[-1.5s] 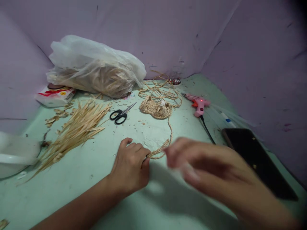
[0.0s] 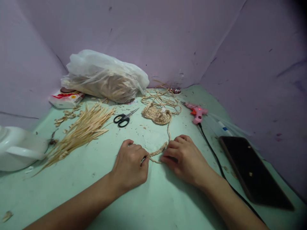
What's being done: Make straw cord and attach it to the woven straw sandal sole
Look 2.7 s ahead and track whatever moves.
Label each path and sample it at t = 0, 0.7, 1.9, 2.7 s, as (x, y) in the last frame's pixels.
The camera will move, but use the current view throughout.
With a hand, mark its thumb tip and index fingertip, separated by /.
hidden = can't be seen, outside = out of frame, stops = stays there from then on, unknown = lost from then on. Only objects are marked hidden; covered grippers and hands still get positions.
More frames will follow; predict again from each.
pink hot glue gun: (198, 112) (198, 112) hidden (193, 156)
right hand: (163, 157)/(165, 161) (192, 131)/(191, 132) unknown

